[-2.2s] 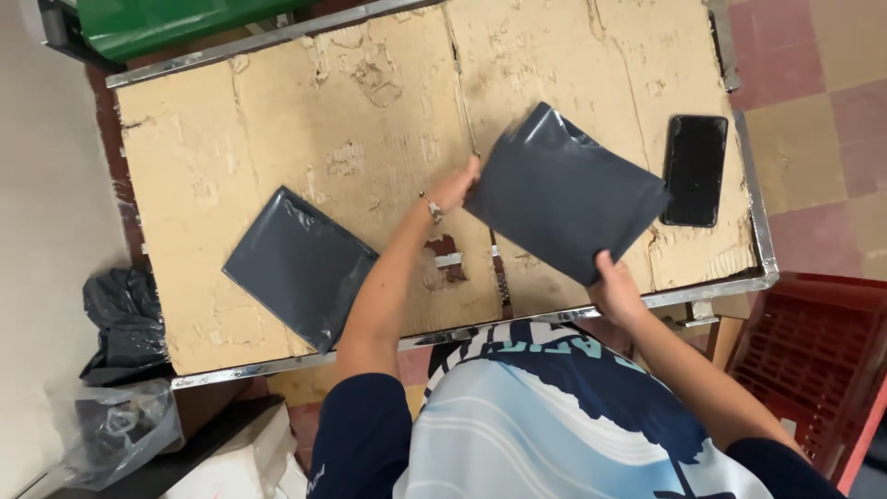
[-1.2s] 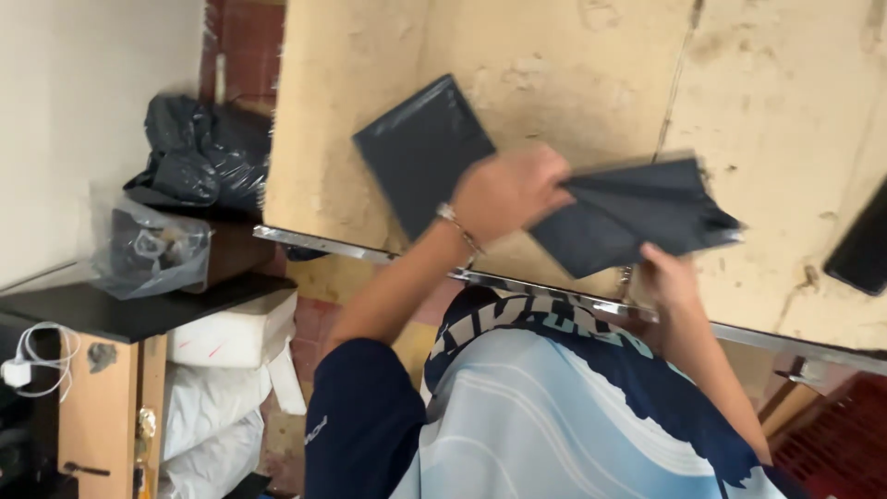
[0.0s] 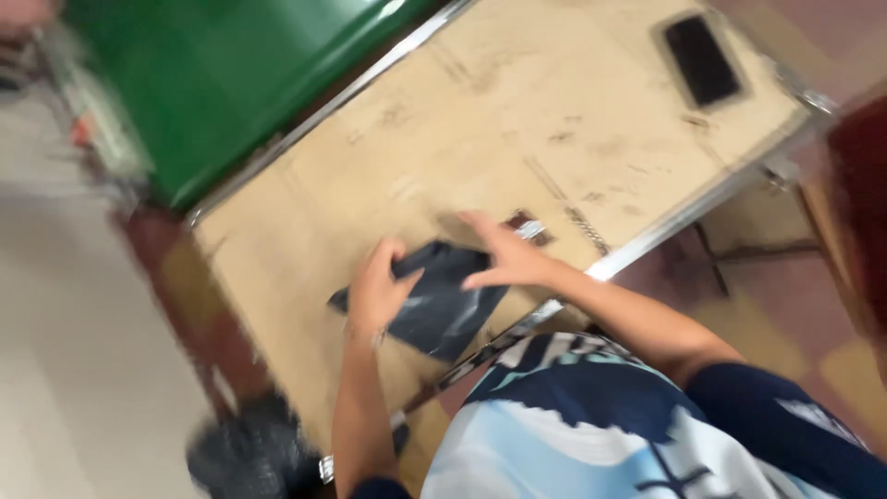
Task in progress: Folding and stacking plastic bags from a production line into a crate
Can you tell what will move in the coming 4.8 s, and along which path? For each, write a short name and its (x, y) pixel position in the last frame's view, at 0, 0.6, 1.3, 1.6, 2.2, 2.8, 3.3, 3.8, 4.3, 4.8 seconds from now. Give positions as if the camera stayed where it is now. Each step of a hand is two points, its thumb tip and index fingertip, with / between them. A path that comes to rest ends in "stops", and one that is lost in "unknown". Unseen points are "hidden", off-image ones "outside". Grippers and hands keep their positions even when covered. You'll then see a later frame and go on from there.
dark grey plastic bag bundle: (438, 298) outside outside outside outside hidden hidden hidden hidden hidden
dark grey plastic bag bundle: (423, 263) outside hidden hidden hidden hidden hidden hidden hidden hidden
left hand: (419, 277)/(402, 259) outside outside outside outside (612, 284)/(613, 288) (464, 332)/(468, 332) (371, 271)/(371, 272) (371, 272)/(371, 273) (321, 190)/(322, 190)
right hand: (466, 289)/(458, 221) outside outside outside outside (707, 190)/(698, 185) (515, 197)/(527, 166) (517, 198)/(527, 167) (507, 166)/(520, 157) (455, 70)/(455, 70)

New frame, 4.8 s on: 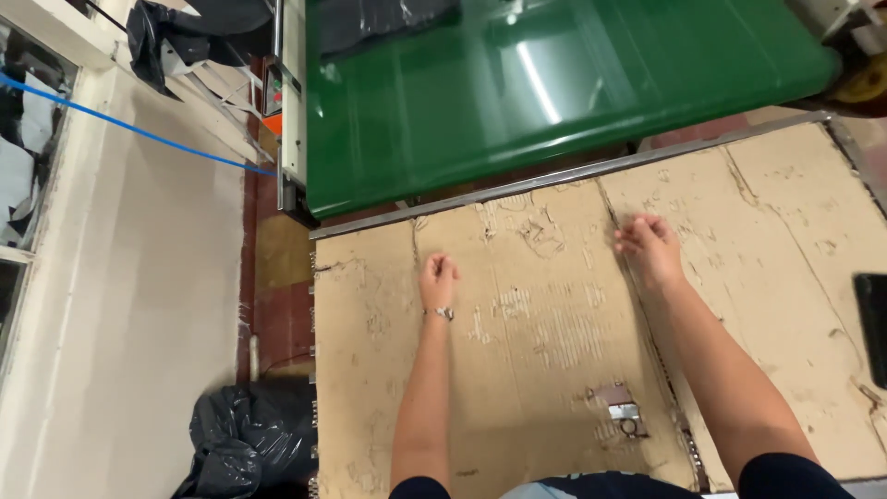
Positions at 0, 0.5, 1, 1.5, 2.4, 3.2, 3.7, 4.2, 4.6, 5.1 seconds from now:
dark grey plastic bag bundle: (385, 21) (385, 21) (421, 214) (410, 476) (447, 337) (447, 322) (449, 343) (463, 321) (453, 337) (455, 396)
left hand: (448, 260)/(449, 260) (403, 216)/(421, 214) (398, 347)/(402, 362) outside (405, 457)/(391, 467) (493, 368)/(476, 341) (352, 332)/(404, 328) (372, 327)/(380, 319) (541, 320)/(563, 324) (333, 367)/(375, 355)
right hand: (638, 218)/(637, 217) (636, 148)/(613, 155) (559, 377)/(567, 328) outside (562, 359)/(571, 347) (495, 226)/(500, 224) (523, 255)/(534, 253) (509, 208)/(525, 209) (493, 224)/(501, 219) (551, 398)/(548, 388)

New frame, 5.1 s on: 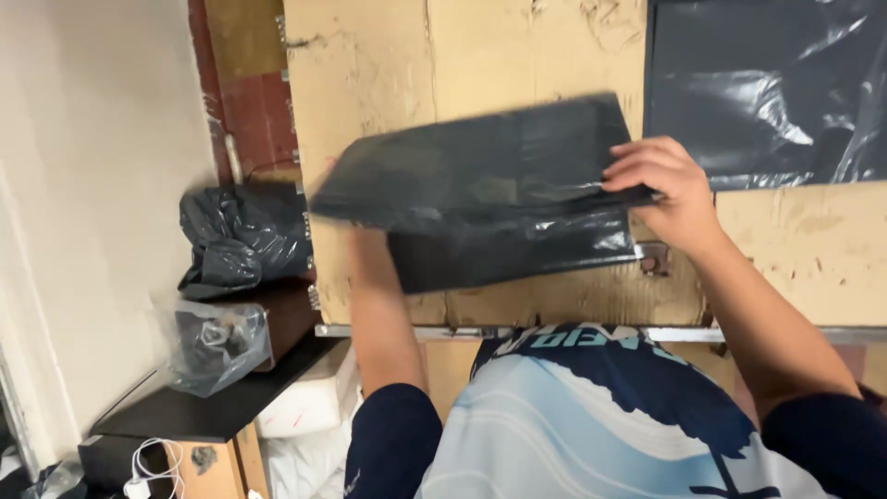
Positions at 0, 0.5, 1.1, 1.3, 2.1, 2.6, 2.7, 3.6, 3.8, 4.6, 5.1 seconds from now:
dark grey plastic bag bundle: (492, 187) (488, 192) (497, 195) (498, 189) (524, 217) (481, 224) stops
dark grey plastic bag bundle: (769, 90) (769, 90) (769, 90) (769, 90) (769, 90) (769, 90) (769, 90) (862, 233) outside (707, 88) (732, 93)
left hand: (327, 152)/(376, 143) (379, 166)/(350, 152) (443, 251)/(404, 205) (437, 284)/(427, 266) (448, 205)/(436, 203) (642, 192)/(660, 122) (682, 177)/(707, 106) (853, 488)/(826, 454) outside (602, 44)/(583, 52) (802, 125)/(811, 69)
right hand: (611, 198)/(605, 188) (611, 238)/(605, 222) (555, 156)/(583, 105) (471, 269)/(470, 205) (575, 243)/(564, 243) (713, 236)/(687, 236) (716, 241)/(690, 240) outside outside outside outside

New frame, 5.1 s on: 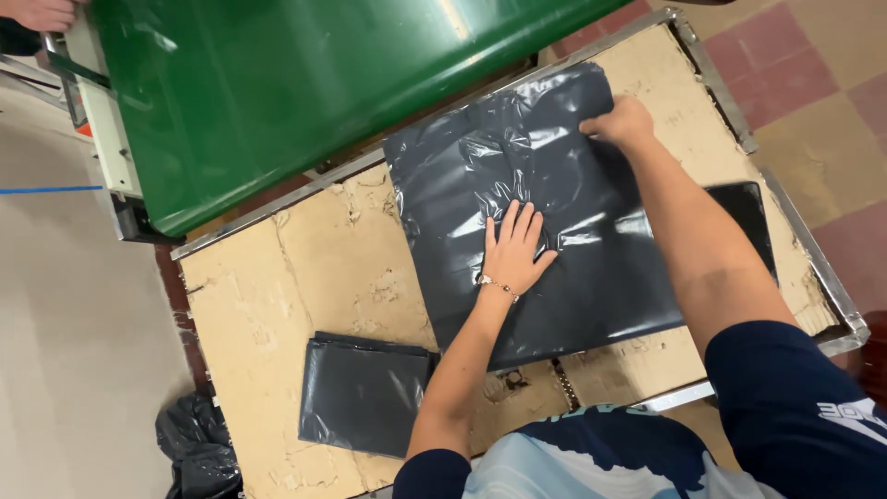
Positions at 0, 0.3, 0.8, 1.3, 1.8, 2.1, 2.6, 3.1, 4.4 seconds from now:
dark grey plastic bag bundle: (363, 395) (363, 395) (363, 395) (363, 395) (363, 395) (363, 395) (363, 395) (363, 395) (403, 478)
dark grey plastic bag bundle: (534, 222) (525, 228) (537, 283) (539, 275) (542, 278) (615, 297) (633, 288) (626, 327) (428, 438)
left hand: (554, 252)/(539, 216) (488, 231)/(502, 213) (415, 264)/(418, 260) (538, 267)/(516, 227) (503, 372)/(503, 363) (588, 348)/(583, 353) (569, 273)/(546, 264) (527, 399)/(509, 393) (383, 480)/(380, 455)
right hand: (575, 130)/(600, 114) (589, 135)/(583, 123) (650, 290)/(646, 290) (488, 265)/(493, 223) (529, 370)/(523, 314) (591, 400)/(594, 391) (668, 348)/(658, 351) (590, 346)/(591, 348) outside/(408, 441)

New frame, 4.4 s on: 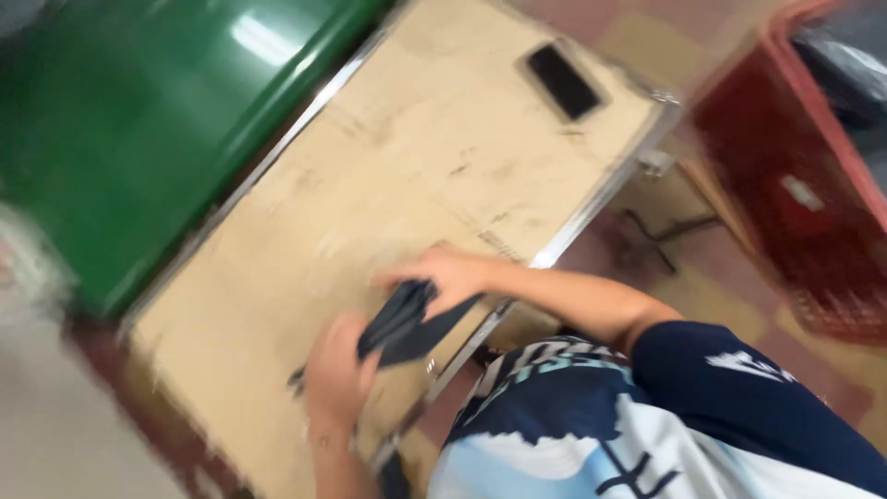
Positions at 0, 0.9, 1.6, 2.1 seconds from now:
dark grey plastic bag bundle: (416, 330) outside (882, 240) (882, 240)
left hand: (376, 341)/(363, 317) outside (844, 303)/outside (731, 251)/(727, 232)
right hand: (414, 322)/(375, 277) outside outside outside

